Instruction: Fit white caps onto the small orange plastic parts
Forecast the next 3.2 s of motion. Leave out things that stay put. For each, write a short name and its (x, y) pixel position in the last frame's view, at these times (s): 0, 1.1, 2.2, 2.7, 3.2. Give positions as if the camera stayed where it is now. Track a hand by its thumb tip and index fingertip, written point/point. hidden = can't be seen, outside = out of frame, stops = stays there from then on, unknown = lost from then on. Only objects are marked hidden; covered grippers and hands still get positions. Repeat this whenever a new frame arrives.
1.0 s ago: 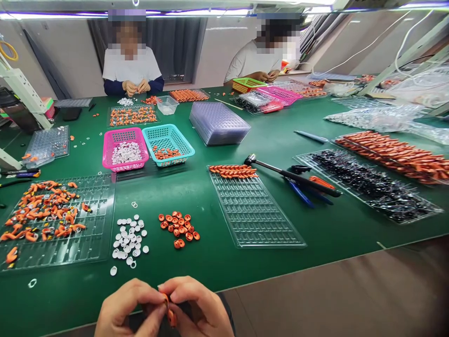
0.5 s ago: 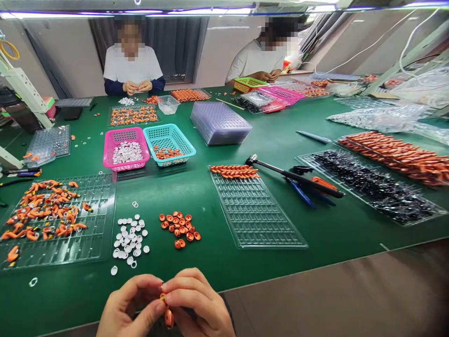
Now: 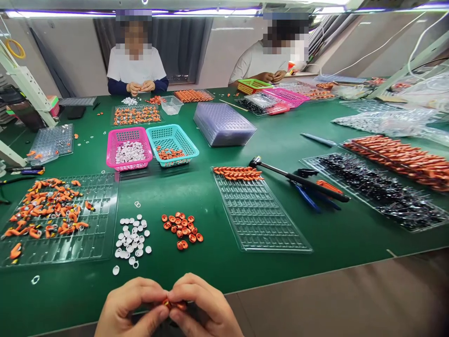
small orange plastic part: (175, 305) (176, 306) (173, 299) (167, 298) (169, 300)
left hand: (164, 309)/(173, 304) (162, 307)/(175, 303) (161, 301)/(170, 301) (163, 300)/(172, 297) (158, 299)/(167, 299)
right hand: (172, 312)/(166, 302) (177, 305)/(168, 303) (180, 310)/(170, 303) (175, 303)/(168, 300) (170, 307)/(169, 304)

